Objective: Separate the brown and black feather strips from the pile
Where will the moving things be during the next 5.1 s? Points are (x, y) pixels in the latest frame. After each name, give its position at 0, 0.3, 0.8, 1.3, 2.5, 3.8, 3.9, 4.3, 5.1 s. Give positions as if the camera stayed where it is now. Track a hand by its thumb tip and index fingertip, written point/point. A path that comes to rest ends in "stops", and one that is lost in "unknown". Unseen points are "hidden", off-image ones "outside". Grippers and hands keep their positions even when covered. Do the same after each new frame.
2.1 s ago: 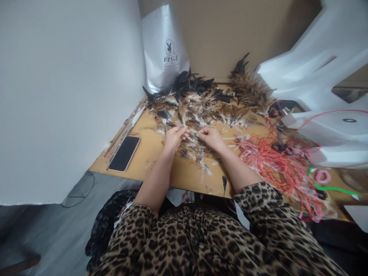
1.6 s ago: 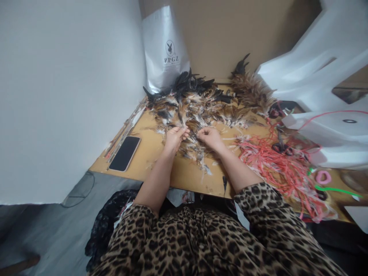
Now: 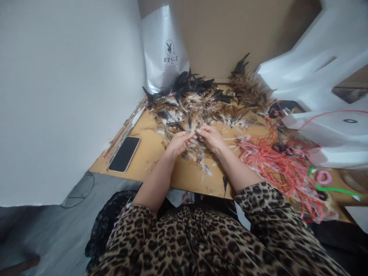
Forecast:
bunch of brown and black feathers: (191, 123) (191, 125) (194, 123) (192, 124) (185, 118) (191, 123) (191, 123) (189, 124) (187, 122)

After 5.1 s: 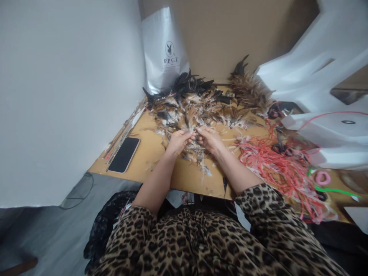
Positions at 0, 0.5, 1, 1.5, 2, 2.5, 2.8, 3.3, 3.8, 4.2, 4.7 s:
bunch of brown and black feathers: (187, 123) (190, 123) (194, 123) (195, 126) (198, 124) (202, 126) (205, 125) (191, 122) (189, 123) (185, 121) (182, 120)
left hand: (194, 133)/(194, 134) (195, 134)/(195, 136) (197, 137)/(197, 140) (199, 138)/(198, 142) (199, 139)/(199, 142) (197, 140)/(198, 144) (198, 140)/(200, 142) (194, 134)/(195, 136) (193, 134)/(195, 134) (189, 131)/(190, 131) (185, 129)/(187, 129)
right hand: (198, 130)/(198, 131) (197, 131)/(198, 133) (196, 132)/(197, 134) (196, 134)/(199, 138) (197, 133)/(199, 136) (194, 135)/(199, 140) (196, 136)/(198, 138) (196, 134)/(196, 129) (195, 136)/(195, 129) (196, 136)/(196, 133) (196, 145)/(196, 145)

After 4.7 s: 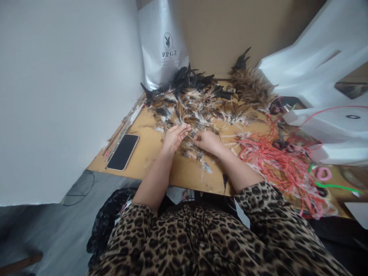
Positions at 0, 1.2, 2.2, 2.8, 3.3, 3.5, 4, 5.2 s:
bunch of brown and black feathers: (181, 116) (189, 120) (193, 121) (188, 119) (183, 117) (186, 118) (191, 121) (186, 118)
left hand: (185, 125)/(186, 126) (192, 131)/(193, 131) (196, 133)/(197, 136) (192, 129)/(192, 132) (187, 126)/(188, 128) (191, 128)/(192, 130) (195, 131)/(196, 133) (191, 129)/(191, 131)
right hand: (196, 142)/(195, 142) (198, 128)/(195, 126) (196, 129)/(198, 131) (203, 144)/(200, 144) (204, 134)/(204, 135) (201, 126)/(202, 128) (197, 127)/(197, 128) (198, 136)/(198, 137)

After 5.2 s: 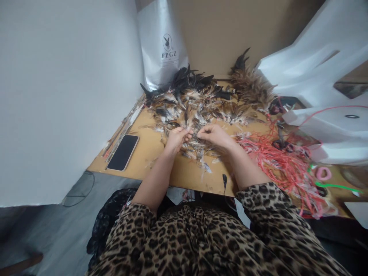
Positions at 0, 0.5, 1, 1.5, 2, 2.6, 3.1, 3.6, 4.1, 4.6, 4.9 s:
bunch of brown and black feathers: (186, 118) (184, 119) (189, 121) (192, 121) (193, 121) (180, 115) (177, 115) (177, 116) (187, 119) (185, 120) (191, 121)
left hand: (191, 129)/(191, 132) (190, 128)/(189, 131) (193, 130)/(194, 132) (195, 132)/(194, 135) (197, 133)/(196, 136) (185, 125)/(185, 127) (184, 125)/(184, 126) (183, 125)/(184, 125) (193, 130)/(194, 131) (192, 131)/(192, 130) (194, 132)/(195, 132)
right hand: (197, 136)/(198, 137) (203, 146)/(203, 147) (197, 130)/(199, 131) (195, 130)/(198, 132) (196, 129)/(200, 132) (196, 140)/(195, 141) (195, 136)/(196, 136) (199, 129)/(202, 130) (199, 127)/(202, 130) (199, 128)/(198, 126) (196, 130)/(199, 130)

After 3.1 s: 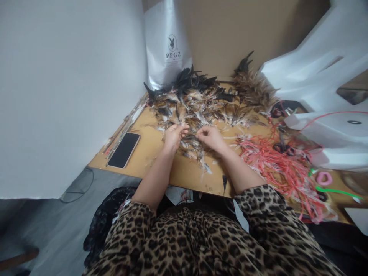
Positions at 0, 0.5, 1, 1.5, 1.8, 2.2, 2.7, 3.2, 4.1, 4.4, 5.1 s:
bunch of brown and black feathers: (179, 114) (179, 115) (189, 119) (187, 120) (193, 120) (196, 122) (185, 118) (184, 119) (186, 120) (193, 123) (189, 120)
left hand: (185, 124)/(185, 126) (185, 124)/(185, 125) (194, 130)/(195, 131) (193, 131)/(193, 130) (196, 132)/(196, 133) (198, 133)/(197, 136) (191, 127)/(190, 130) (190, 127)/(189, 129) (192, 130)/(193, 130) (196, 133)/(196, 135) (193, 131)/(194, 131)
right hand: (196, 136)/(197, 136) (200, 129)/(203, 130) (201, 128)/(204, 130) (200, 128)/(199, 126) (197, 130)/(200, 131) (197, 130)/(200, 132) (196, 143)/(198, 143) (195, 142)/(197, 142) (204, 127)/(207, 129) (203, 126)/(206, 128) (197, 128)/(199, 130)

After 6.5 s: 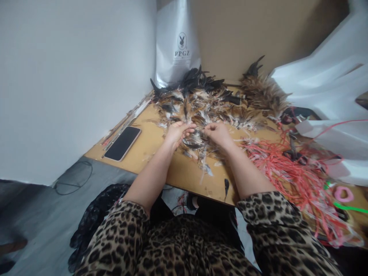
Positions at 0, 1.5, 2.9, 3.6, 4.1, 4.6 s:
bunch of brown and black feathers: (186, 113) (192, 118) (186, 113) (186, 114) (196, 118) (197, 118)
left hand: (192, 122)/(193, 124) (197, 130)/(196, 130) (191, 122)/(191, 124) (192, 123)/(193, 125) (199, 129)/(199, 132) (201, 129)/(199, 131)
right hand: (202, 131)/(204, 133) (200, 126)/(202, 126) (200, 141)/(199, 143) (205, 126)/(209, 129) (201, 124)/(206, 128) (201, 124)/(205, 128)

